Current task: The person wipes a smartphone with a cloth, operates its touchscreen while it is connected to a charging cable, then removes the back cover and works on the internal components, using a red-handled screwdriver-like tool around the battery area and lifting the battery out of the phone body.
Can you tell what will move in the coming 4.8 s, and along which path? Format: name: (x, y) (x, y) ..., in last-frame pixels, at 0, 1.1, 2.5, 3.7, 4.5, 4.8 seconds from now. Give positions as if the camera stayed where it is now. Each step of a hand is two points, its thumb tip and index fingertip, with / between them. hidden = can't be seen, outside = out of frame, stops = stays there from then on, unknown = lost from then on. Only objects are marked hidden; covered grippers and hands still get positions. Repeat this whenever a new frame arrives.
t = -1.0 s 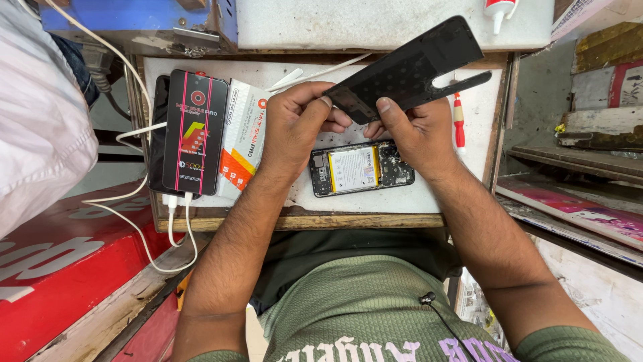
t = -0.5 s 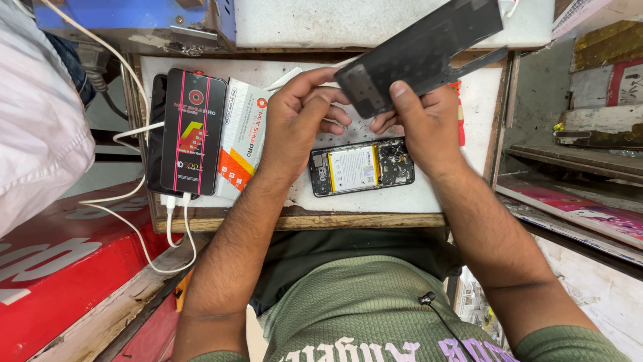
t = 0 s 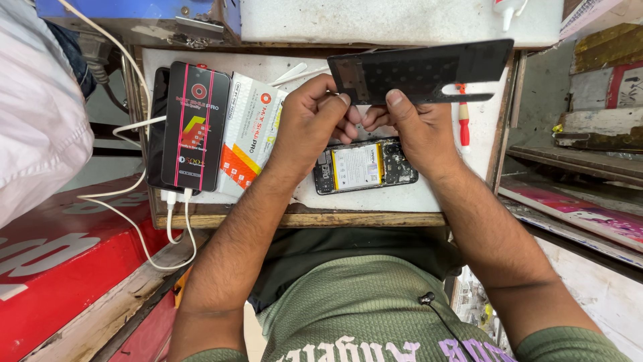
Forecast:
black phone back cover: (420, 72) (421, 74) (443, 65) (399, 66) (366, 69) (367, 73)
left hand: (346, 98)/(354, 101) (338, 99)/(349, 93) (343, 95)/(336, 93) (332, 84)/(329, 60) (310, 108)/(299, 102) (352, 180)/(351, 135)
right hand: (395, 92)/(375, 95) (393, 90)/(372, 96) (412, 84)/(393, 79) (386, 98)/(381, 101) (396, 74)/(406, 47) (391, 81)/(419, 25)

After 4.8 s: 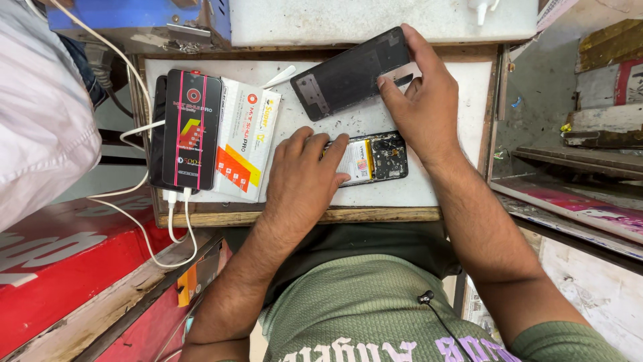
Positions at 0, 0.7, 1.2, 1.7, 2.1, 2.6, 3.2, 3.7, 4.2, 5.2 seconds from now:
opened smartphone with exposed battery: (357, 160) (346, 92) (396, 70) (400, 72) (403, 69) (409, 70) (412, 73) (414, 71) stops
left hand: (347, 178)/(344, 134) (321, 121)/(331, 107) (361, 99)/(366, 89) (362, 116)/(372, 91) (362, 116)/(374, 86) (364, 125)/(377, 85) (364, 132)/(380, 84) (363, 133)/(380, 81) stops
right hand: (382, 82)/(405, 26) (384, 83)/(372, 54) (408, 61)/(399, 42) (418, 61)/(402, 43) (430, 58)/(410, 41) (468, 53)/(404, 42) (464, 62)/(390, 53) (465, 58)/(399, 40) (464, 54)/(398, 34) (470, 55)/(402, 37)

